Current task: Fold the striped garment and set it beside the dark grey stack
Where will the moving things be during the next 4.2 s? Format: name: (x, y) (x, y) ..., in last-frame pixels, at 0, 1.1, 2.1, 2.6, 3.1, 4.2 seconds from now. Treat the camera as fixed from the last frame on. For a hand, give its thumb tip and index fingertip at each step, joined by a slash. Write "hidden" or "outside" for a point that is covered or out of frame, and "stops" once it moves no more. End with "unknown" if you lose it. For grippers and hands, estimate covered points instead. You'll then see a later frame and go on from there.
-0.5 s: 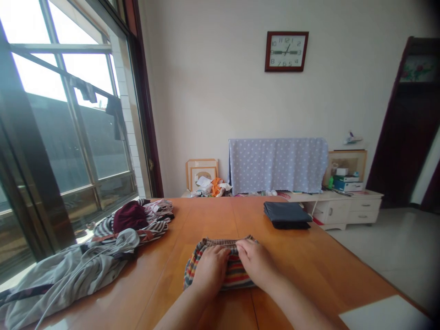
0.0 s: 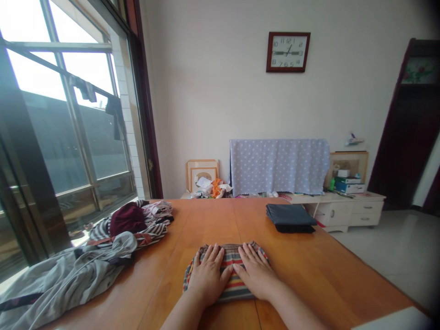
multicolored striped garment: (230, 271) (230, 273) (235, 269) (234, 265) (233, 261) (233, 270)
left hand: (233, 268)/(226, 250) (229, 266)/(216, 247) (228, 267)/(216, 247) unknown
right hand: (236, 266)/(240, 248) (238, 265)/(243, 246) outside/(207, 321) unknown

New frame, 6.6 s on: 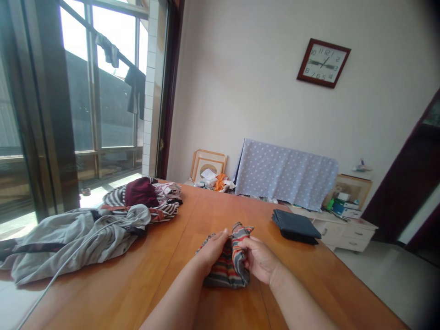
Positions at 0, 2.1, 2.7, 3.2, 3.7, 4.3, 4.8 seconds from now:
multicolored striped garment: (229, 260) (231, 264) (235, 264) (243, 261) (249, 261) (247, 260) (240, 258)
left hand: (230, 233)/(234, 234) (218, 217)/(224, 219) (232, 243)/(223, 243) (237, 229)/(235, 223) (252, 259)/(247, 243) (257, 271)/(247, 244) (252, 275)/(246, 245)
right hand: (240, 245)/(240, 242) (254, 234)/(244, 235) (246, 240)/(249, 230) (276, 236)/(264, 244) (271, 249)/(271, 237) (266, 245)/(261, 243) (251, 242)/(249, 241)

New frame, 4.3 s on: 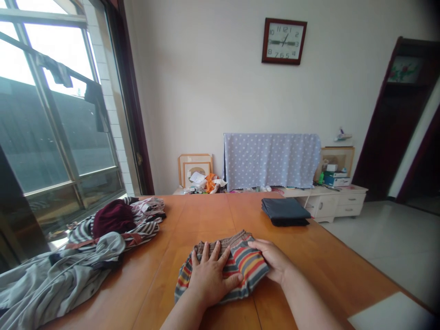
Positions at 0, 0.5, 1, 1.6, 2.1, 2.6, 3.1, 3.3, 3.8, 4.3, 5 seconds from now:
multicolored striped garment: (231, 267) (222, 268) (218, 269) (208, 272) (198, 279) (192, 291) (205, 280) (198, 281) stops
left hand: (241, 277)/(231, 248) (236, 284)/(230, 250) (230, 287)/(225, 249) (216, 285)/(213, 247) (191, 263)/(199, 248) (184, 247)/(189, 245) (198, 242)/(204, 236) (195, 241)/(199, 235) (180, 240)/(183, 244) (193, 246)/(189, 250) (192, 241)/(196, 244)
right hand: (249, 245)/(244, 244) (230, 248)/(228, 247) (222, 247)/(220, 249) (207, 252)/(205, 250) (202, 257)/(200, 254) (190, 253)/(187, 260) (211, 247)/(210, 243) (202, 269)/(196, 258) (203, 254)/(209, 249) (208, 256)/(212, 263) (205, 255)/(205, 251)

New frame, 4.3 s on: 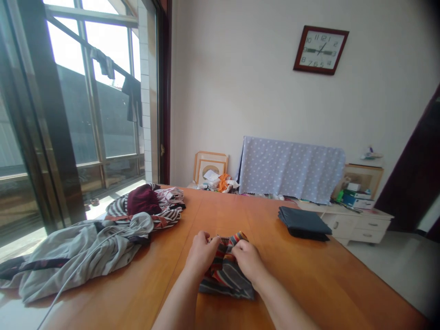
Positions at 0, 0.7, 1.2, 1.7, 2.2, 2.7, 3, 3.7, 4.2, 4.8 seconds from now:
multicolored striped garment: (225, 270) (226, 268) (248, 271) (253, 275) (248, 272) (248, 274) (248, 273) (254, 274) (256, 274) (256, 271)
left hand: (219, 237)/(213, 241) (222, 231)/(222, 235) (218, 236)/(212, 238) (229, 256)/(223, 251) (223, 242)/(228, 240) (224, 241)/(226, 244) (223, 240)/(222, 237) (258, 270)/(249, 248) (261, 275)/(250, 247) (261, 274)/(252, 248)
right hand: (233, 249)/(236, 256) (233, 247)/(232, 244) (281, 254)/(278, 256) (286, 260)/(284, 249) (272, 254)/(264, 248) (260, 268)/(256, 251) (258, 268)/(258, 249) (261, 266)/(267, 249) (269, 264)/(277, 249) (267, 262)/(263, 247)

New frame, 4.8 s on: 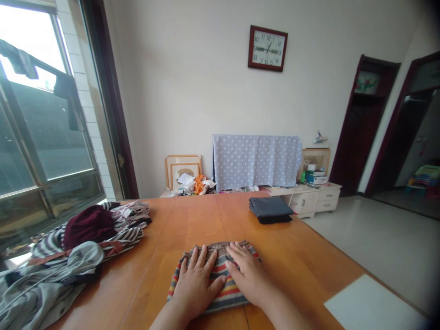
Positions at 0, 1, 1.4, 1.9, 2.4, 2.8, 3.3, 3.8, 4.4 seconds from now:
multicolored striped garment: (221, 276) (222, 277) (225, 278) (225, 278) (225, 275) (224, 277) (221, 274) (219, 267) (214, 254)
left hand: (225, 278)/(218, 252) (221, 274)/(209, 249) (207, 258)/(199, 243) (194, 248)/(196, 244) (233, 299)/(228, 263) (228, 321)/(227, 267) (217, 291)/(226, 263) (215, 283)/(220, 257) (210, 257)/(209, 239)
right hand: (230, 263)/(228, 248) (235, 258)/(235, 245) (242, 247)/(240, 241) (255, 240)/(249, 237) (250, 242)/(246, 242) (238, 256)/(233, 249) (235, 303)/(229, 258) (236, 276)/(229, 251) (226, 272)/(222, 241)

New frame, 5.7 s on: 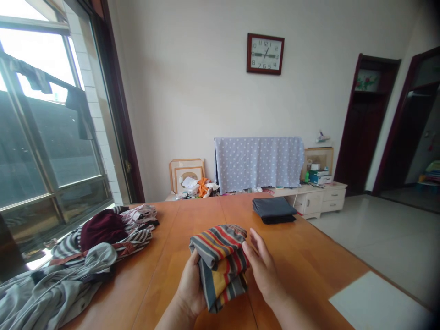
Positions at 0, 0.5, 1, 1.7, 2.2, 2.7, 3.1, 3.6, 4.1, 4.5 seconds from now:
multicolored striped garment: (220, 264) (230, 280) (225, 281) (222, 284) (223, 287) (229, 319) (236, 326) outside outside (236, 328)
left hand: (208, 244)/(232, 249) (223, 254)/(219, 244) (208, 249)/(207, 252) (207, 256)/(197, 251) (210, 261)/(197, 257) outside/(195, 294) outside outside outside outside
right hand: (248, 245)/(250, 231) (248, 242)/(238, 240) (243, 247)/(242, 243) (238, 273)/(234, 247) (237, 275)/(232, 252) (253, 304)/(247, 278) (275, 312)/(267, 305) outside outside outside

